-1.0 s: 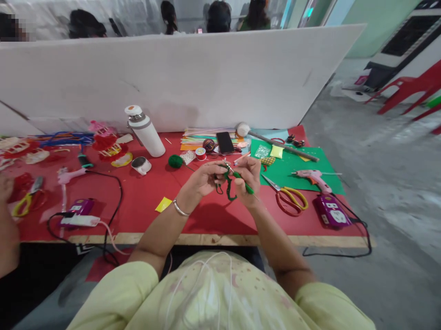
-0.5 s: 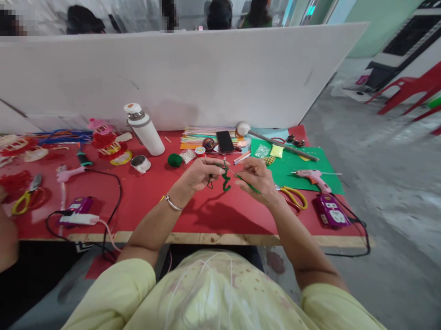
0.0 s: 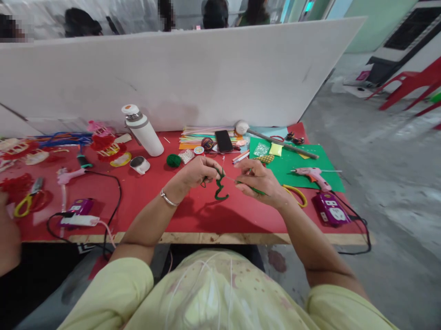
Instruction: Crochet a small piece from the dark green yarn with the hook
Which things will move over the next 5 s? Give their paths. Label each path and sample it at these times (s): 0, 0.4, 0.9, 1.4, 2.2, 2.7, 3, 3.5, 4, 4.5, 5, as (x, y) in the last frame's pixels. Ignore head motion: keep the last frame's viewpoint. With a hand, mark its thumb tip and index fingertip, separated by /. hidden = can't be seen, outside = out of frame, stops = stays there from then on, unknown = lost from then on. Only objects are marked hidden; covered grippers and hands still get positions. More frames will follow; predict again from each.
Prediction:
green-handled crochet hook: (251, 188) (252, 178) (244, 177) (246, 176) (241, 173) (242, 146) (236, 137) (233, 137) (233, 137) (230, 137) (218, 141)
dark green crocheted yarn piece: (220, 188) (227, 192) (229, 179) (228, 176) (220, 173) (223, 153) (218, 142) (216, 144) (214, 142) (212, 144) (206, 144)
left hand: (219, 178)/(222, 175) (225, 184)/(230, 182) (228, 171)/(229, 170) (221, 168)/(227, 161) (219, 159)/(222, 159) (211, 139)/(218, 135) (210, 132)/(214, 132) (208, 130)/(211, 129) (210, 130)/(211, 127) (212, 130)/(211, 127) (206, 130)/(203, 127)
right hand: (237, 187)/(235, 184) (243, 177)/(239, 190) (236, 169)/(228, 173) (243, 162)/(231, 171) (242, 159)/(231, 169) (240, 130)/(227, 143) (232, 124)/(221, 137) (228, 125)/(218, 135) (228, 124)/(218, 135) (226, 124)/(216, 136) (206, 141)/(206, 138)

